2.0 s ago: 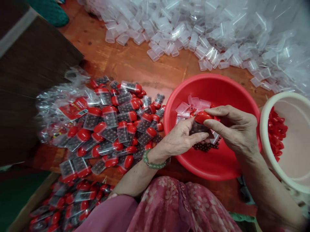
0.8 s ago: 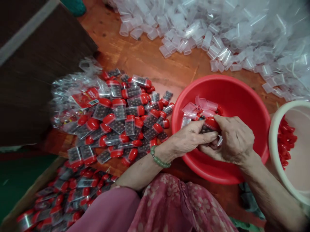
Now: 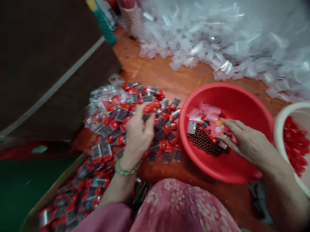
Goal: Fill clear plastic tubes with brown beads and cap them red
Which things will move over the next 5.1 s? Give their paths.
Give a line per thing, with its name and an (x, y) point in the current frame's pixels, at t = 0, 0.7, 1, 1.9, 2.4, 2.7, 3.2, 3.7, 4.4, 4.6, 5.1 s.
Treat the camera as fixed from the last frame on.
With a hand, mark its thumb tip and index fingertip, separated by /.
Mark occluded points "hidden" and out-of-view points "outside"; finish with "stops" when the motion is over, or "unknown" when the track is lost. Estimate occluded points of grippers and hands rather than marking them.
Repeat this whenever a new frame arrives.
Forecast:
red plastic basin: (227, 132) (227, 132) (227, 132) (224, 123) (225, 119) (226, 118) (231, 127) stops
clear tube of brown beads: hidden hidden hidden hidden hidden (198, 138) (218, 125) (220, 133) (221, 142) (218, 139) (212, 121)
left hand: (154, 114)/(153, 105) (186, 118)/(190, 110) (199, 120)/(204, 114) (193, 115)/(187, 101) (193, 114)/(188, 100) (194, 114)/(189, 99) (214, 138)/(220, 112) (228, 144)/(229, 132) (233, 154)/(235, 142) (232, 147)/(227, 143) (225, 128)/(218, 123)
right hand: (220, 135)/(219, 118) (218, 115)/(218, 112) (220, 119)/(223, 114) (219, 127)/(216, 127) (201, 143)/(190, 141) (200, 142)/(193, 140) (217, 132)/(207, 125) (221, 143)/(216, 143) (224, 152)/(217, 142) (225, 149)/(218, 138) (226, 131)/(229, 131)

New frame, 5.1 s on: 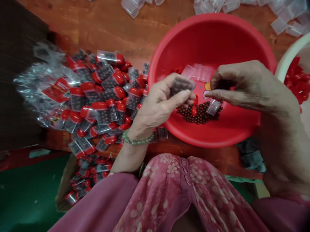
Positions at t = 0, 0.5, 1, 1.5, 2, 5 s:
clear tube of brown beads: (182, 86) (178, 85) (177, 89) (189, 95) (192, 103) (182, 98)
red tube cap: hidden hidden (201, 81) (212, 83) (197, 94) (185, 85)
left hand: (199, 92)/(193, 88) (191, 86)/(191, 82) (190, 86)/(184, 83) (200, 99)/(197, 94) (203, 108)/(207, 105) (177, 60)/(197, 81)
right hand: (205, 96)/(211, 95) (187, 110)/(194, 98) (195, 86)/(196, 79) (215, 85)/(202, 81) (200, 86)/(194, 89) (180, 97)/(171, 52)

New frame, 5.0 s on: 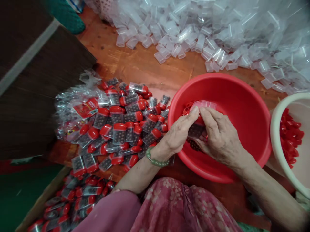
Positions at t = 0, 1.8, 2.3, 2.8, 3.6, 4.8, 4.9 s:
red plastic basin: (219, 128) (219, 128) (219, 128) (219, 128) (219, 127) (229, 133) (230, 133)
clear tube of brown beads: (196, 130) (127, 113) stops
red tube cap: (199, 120) (130, 105) stops
left hand: (200, 107)/(212, 121) (127, 108)/(121, 95) (144, 107)/(141, 96) (172, 118)/(171, 107) (177, 122)/(171, 102) (180, 145)/(178, 123) (180, 143)/(178, 120)

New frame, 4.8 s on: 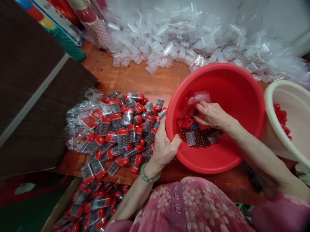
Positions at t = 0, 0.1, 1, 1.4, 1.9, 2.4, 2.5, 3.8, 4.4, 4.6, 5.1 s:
red plastic basin: (216, 118) (216, 117) (211, 110) (211, 109) (208, 109) (210, 107) (210, 107) (210, 116) stops
empty clear plastic tube: (190, 138) (190, 138) (190, 138) (190, 138) (190, 138) (191, 141) (191, 137) (197, 120) (197, 124) (195, 122) (205, 121)
clear tube of brown beads: hidden hidden hidden hidden hidden (196, 136) (196, 133) hidden hidden hidden (188, 119)
left hand: (176, 134)/(172, 116) (175, 133)/(171, 114) (176, 126)/(172, 108) (175, 125)/(172, 109) (176, 123)/(174, 108) (177, 121)/(174, 105) (178, 119)/(175, 104) (200, 126)/(198, 111) (196, 128)/(195, 109) (193, 126)/(191, 106) (194, 122)/(194, 112)
right hand: (196, 116)/(197, 110) (195, 116)/(196, 110) (195, 130)/(197, 128) (196, 122)/(193, 117) (203, 131)/(200, 133) (193, 145)/(186, 145) (192, 145)/(187, 146) (202, 128)/(195, 119) (212, 133)/(203, 122) (199, 126)/(202, 120) (206, 110)/(205, 102)

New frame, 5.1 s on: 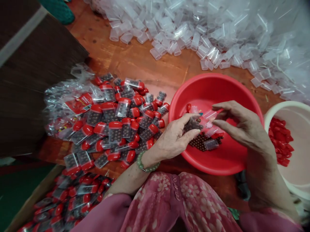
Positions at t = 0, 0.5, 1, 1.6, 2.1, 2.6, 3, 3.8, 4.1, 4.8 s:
clear tube of brown beads: (193, 125) (191, 128) (187, 126) (176, 117) (165, 110) (175, 115) (182, 122) (181, 123) (176, 119) (179, 122)
red tube cap: hidden hidden hidden hidden hidden (201, 118) (211, 131) (203, 133) (202, 130) hidden
red tube cap: hidden hidden hidden hidden hidden (196, 105) (200, 122) hidden hidden hidden
left hand: (199, 130)/(200, 117) (199, 134)/(204, 123) (194, 133)/(196, 126) (181, 122)/(182, 115) (168, 112)/(169, 106) (182, 117)/(181, 113) (191, 125)/(191, 120) (189, 128)/(190, 122) (182, 119)/(184, 114) (188, 125)/(191, 120)
right hand: (214, 118)/(214, 108) (199, 137)/(205, 133) (211, 124)/(207, 120) (199, 112)/(199, 112) (186, 117)/(184, 114) (198, 106)/(194, 108) (201, 120)/(192, 108) (199, 122)/(197, 123) (199, 138)/(194, 126) (199, 123)/(195, 126)

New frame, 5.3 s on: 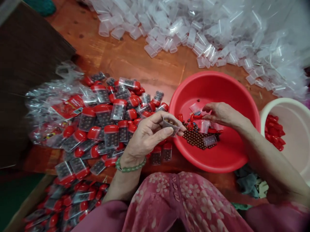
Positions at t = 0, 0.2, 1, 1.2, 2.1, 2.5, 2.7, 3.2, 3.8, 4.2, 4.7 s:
clear tube of brown beads: (170, 125) (172, 125) (186, 136) (197, 149) (191, 146) (194, 145) (197, 147) (196, 146) (195, 143) (195, 142) (194, 144)
red tube cap: hidden hidden (212, 125) (227, 118) (210, 154) (214, 142) (218, 138) (204, 138) (200, 130) stops
left hand: (177, 128)/(178, 124) (181, 129)/(181, 117) (205, 143)/(198, 131) (219, 159)/(208, 148) (209, 157)/(200, 144) (211, 156)/(202, 142) (215, 158)/(206, 147) (214, 158)/(206, 147) (192, 158)/(203, 143) (202, 151)/(201, 145) (207, 141)/(202, 144)
right hand: (203, 116)/(202, 113) (196, 118)/(198, 119) (216, 129)/(204, 116) (231, 122)/(219, 101) (211, 158)/(207, 150) (217, 148)/(215, 135) (222, 141)/(219, 126) (210, 141)/(199, 130) (204, 131)/(193, 122) (203, 132)/(192, 125) (190, 161)/(192, 124)

